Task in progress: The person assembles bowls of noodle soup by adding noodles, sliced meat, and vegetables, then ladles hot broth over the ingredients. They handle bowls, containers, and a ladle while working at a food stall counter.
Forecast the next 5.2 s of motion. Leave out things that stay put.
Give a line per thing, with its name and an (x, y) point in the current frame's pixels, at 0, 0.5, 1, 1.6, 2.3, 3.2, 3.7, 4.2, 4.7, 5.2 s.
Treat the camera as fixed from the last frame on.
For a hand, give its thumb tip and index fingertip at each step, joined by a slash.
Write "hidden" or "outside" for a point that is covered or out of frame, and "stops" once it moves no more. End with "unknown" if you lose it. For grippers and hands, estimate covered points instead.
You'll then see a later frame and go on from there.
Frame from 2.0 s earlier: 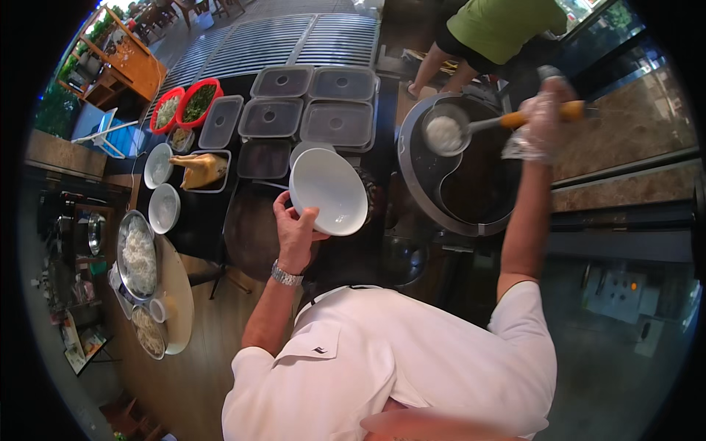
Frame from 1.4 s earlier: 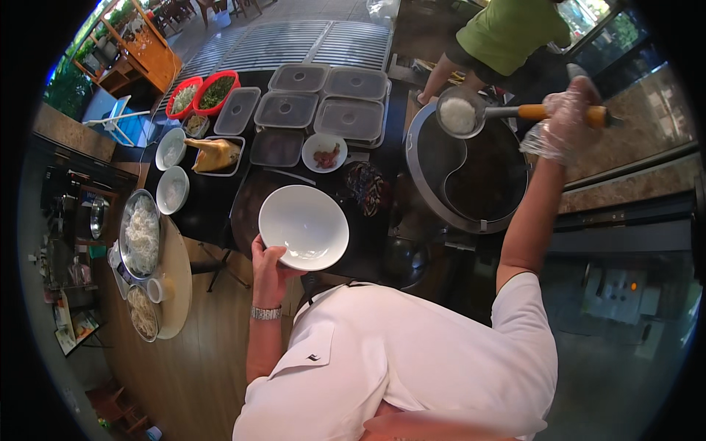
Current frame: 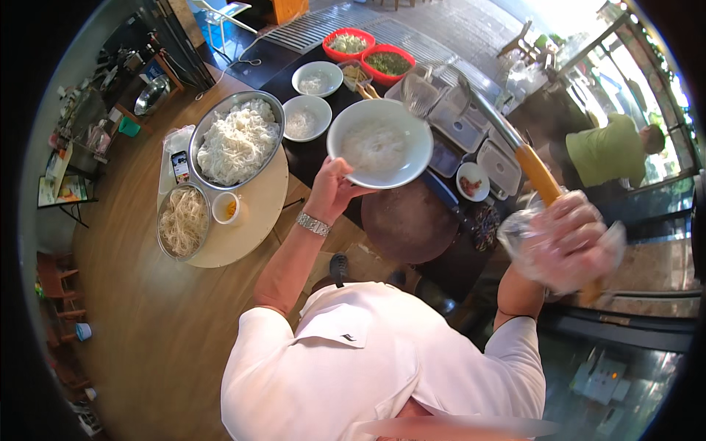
wire strainer with wooden handle: (502, 130) (495, 241) (484, 237) (413, 187) (389, 165) (406, 148) (398, 151) (395, 154) (405, 149) (407, 153)
white bowl: (379, 143) (329, 173) (329, 165) (334, 158) stops
portion of white noodles: (375, 147) (325, 174) (327, 167) (335, 156) stops
translucent container lid: (469, 118) (469, 118) (469, 118) (469, 118) (450, 124) (502, 156) (506, 145) stops
left hand: (349, 167)/(361, 149) (311, 190)/(316, 182) (313, 181)/(316, 173) (414, 215)/(420, 194) (385, 157)/(376, 139) (402, 148)/(394, 125) (399, 157)/(392, 132) (397, 160)/(391, 134) (412, 157)/(404, 132) (410, 160)/(410, 147)
right hand: (597, 254)/(582, 235) (587, 244)/(577, 241) (536, 239)/(532, 237) (394, 173)/(400, 156) (482, 118)/(489, 118) (484, 117)/(483, 120) (447, 102)/(447, 102) (456, 116)/(451, 114) (447, 106)/(448, 108) (467, 119)/(462, 113)

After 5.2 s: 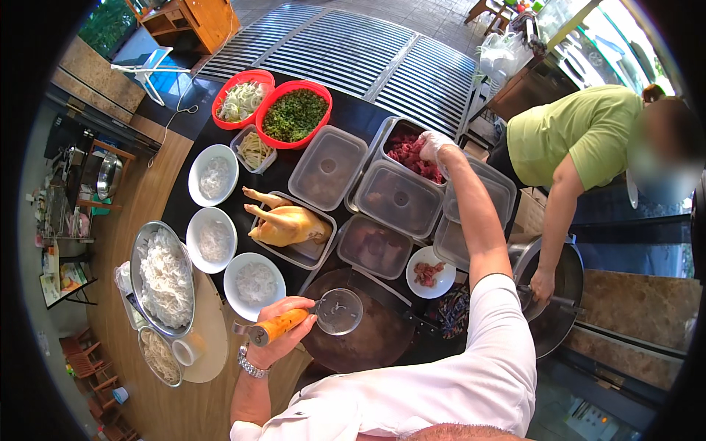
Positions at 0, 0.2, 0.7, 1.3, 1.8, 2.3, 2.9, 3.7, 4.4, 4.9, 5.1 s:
wire strainer with wooden handle: (309, 314) (310, 316) (313, 320) (364, 179) (377, 172) (371, 177) (377, 178) (427, 286) outside outside outside
handful of sliced beef: hidden hidden hidden (445, 144) (408, 177) (402, 189) (405, 200) (431, 328) hidden hidden hidden
left hand: (315, 320)/(311, 305) (317, 324)/(315, 309) (318, 328)/(316, 317) (370, 177)/(367, 169) (385, 168)/(380, 160) (378, 178)/(373, 163) (382, 181)/(379, 162) (430, 293)/(443, 266) outside outside outside
right hand: (425, 157)/(418, 144) (411, 160)/(404, 138) (411, 152)/(412, 151) (443, 134)/(443, 128) (414, 144)/(410, 144) (442, 154)/(439, 151) (403, 176)/(395, 161) (463, 347)/(498, 289) outside outside outside

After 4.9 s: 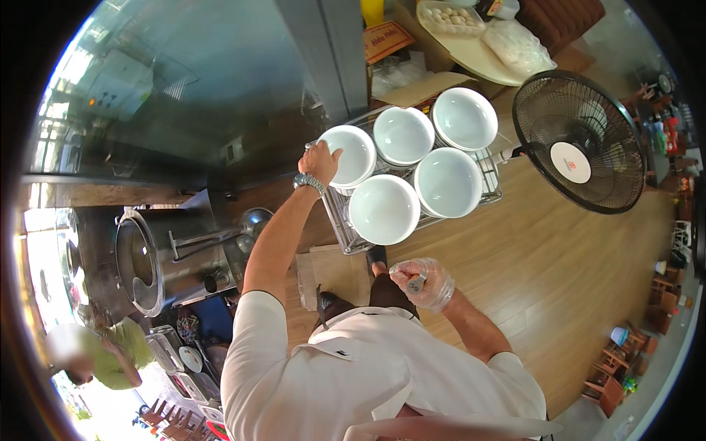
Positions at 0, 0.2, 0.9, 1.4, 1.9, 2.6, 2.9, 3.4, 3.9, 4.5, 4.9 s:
wire strainer with wooden handle: (415, 284) (421, 281) (429, 268) (358, 250) (128, 287) (135, 281) (129, 284) (138, 275) (133, 283) (129, 286) (107, 297)
white bowl: (347, 154) (348, 151) (349, 151) (207, 269) (175, 380) (156, 341) (152, 340) (155, 336) (155, 344) (159, 346) (170, 347)
handful of sliced beef: hidden hidden hidden (339, 281) (143, 317) (149, 295) (143, 299) (154, 289) (148, 297) (142, 300) (124, 311)
left hand: (343, 151)/(324, 151) (380, 137)/(362, 133) (372, 121)/(370, 123) (244, 259)/(242, 244) (215, 364)/(212, 353) (192, 343)/(194, 340) (185, 341)/(189, 340) (184, 329)/(189, 328) (184, 339)/(188, 339) (187, 345)/(190, 345) (196, 349)/(201, 348)
right hand: (398, 276)/(400, 275) (402, 275)/(406, 276) (408, 262)/(407, 265) (345, 220)/(353, 225) (91, 258)/(105, 256) (119, 284)/(122, 281) (109, 279)/(112, 278) (115, 272)/(118, 269) (112, 282)/(115, 280) (108, 281)/(110, 279) (80, 295)/(82, 292)

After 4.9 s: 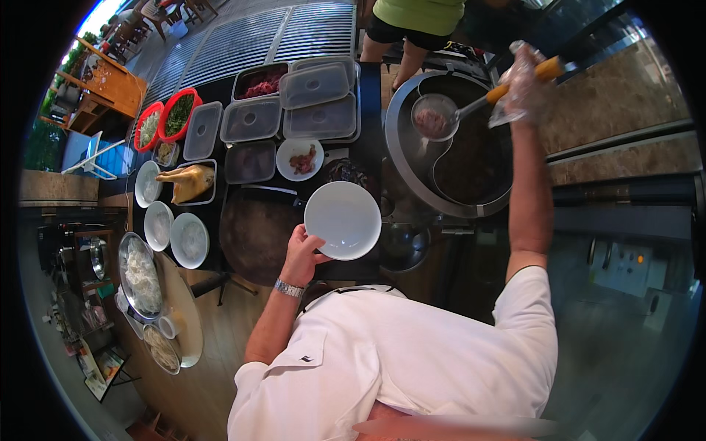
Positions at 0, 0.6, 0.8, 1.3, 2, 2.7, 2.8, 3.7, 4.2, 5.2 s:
wire strainer with wooden handle: (474, 106) (453, 137) (483, 104) (367, 179) (146, 392) (354, 332) (421, 318) (484, 227) stops
white bowl: (342, 220) (328, 233) (322, 231) (287, 227) (158, 235) (234, 232) (238, 228) stops
handful of sliced beef: (431, 120) (421, 144) (434, 110) (364, 141) (170, 229) (238, 231) (240, 228) stops
left hand: (322, 237)/(318, 225) (310, 249)/(309, 231) (305, 246)/(302, 231) (289, 222)/(291, 213) (178, 216)/(193, 198) (248, 237)/(248, 224) (247, 236)/(248, 224) (243, 287)/(228, 280) (251, 275)/(246, 271) (231, 228)/(228, 224)
right hand: (519, 50)/(515, 52) (476, 79)/(477, 82) (538, 54)/(533, 53) (491, 93)/(484, 92) (256, 353)/(245, 365) (584, 299)/(572, 279) (596, 286)/(576, 278) (492, 204)/(491, 200) (428, 234)/(434, 240) (262, 218)/(260, 213)

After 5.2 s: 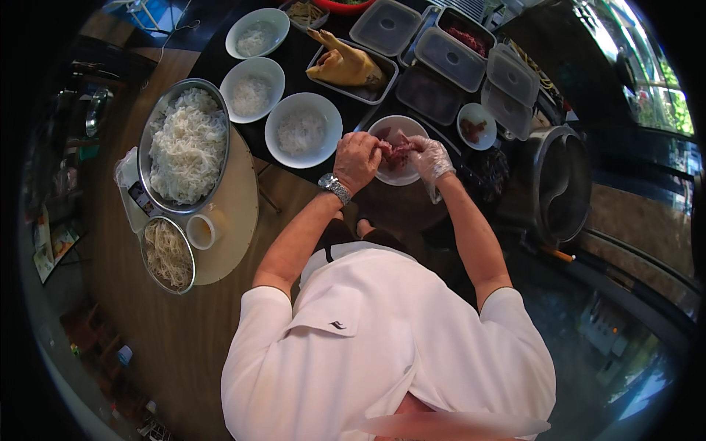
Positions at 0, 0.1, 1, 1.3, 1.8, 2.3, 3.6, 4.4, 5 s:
handful of sliced beef: (395, 150) (394, 152) (393, 147) (394, 149) (391, 147) (395, 149) (288, 20) (263, 42) (265, 38)
left hand: (380, 148)/(377, 141) (383, 148)/(378, 143) (379, 143)/(376, 140) (382, 137)/(382, 132) (373, 162)/(372, 158) (377, 164)/(375, 153) (305, 27)/(297, 10) (250, 34)/(250, 35) (249, 38)/(252, 36)
right hand: (409, 155)/(405, 147) (411, 149)/(404, 140) (408, 145)/(403, 139) (403, 151)/(397, 143) (396, 150)/(393, 137) (393, 148)/(392, 143) (299, 17)/(293, 14) (270, 42)/(270, 40) (276, 31)/(271, 30)

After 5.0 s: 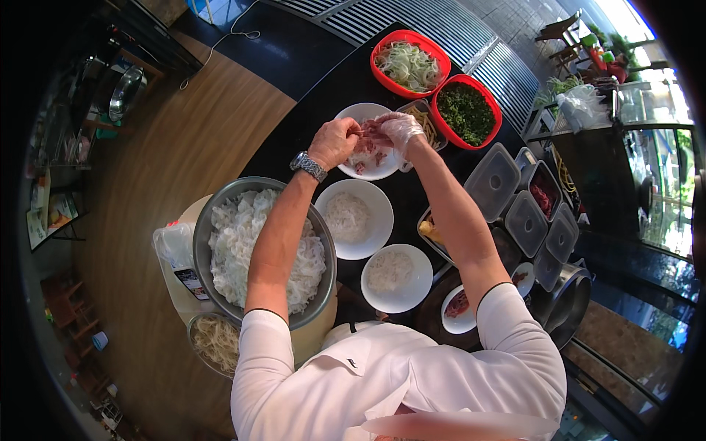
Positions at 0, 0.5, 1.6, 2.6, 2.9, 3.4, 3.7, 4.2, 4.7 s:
left hand: (354, 137)/(356, 133) (354, 128)/(358, 120) (359, 137)/(358, 133) (373, 126)/(373, 122) (364, 124)/(357, 120) (361, 124)/(361, 108) (427, 243)/(430, 225) (444, 300)/(449, 292) (443, 296)/(440, 294)
right hand: (377, 128)/(371, 122) (374, 120)/(373, 114) (369, 127)/(369, 131) (365, 130)/(367, 121) (375, 136)/(375, 129) (416, 170)/(412, 164) (471, 305)/(470, 294) (451, 300)/(452, 290) (465, 302)/(461, 294)

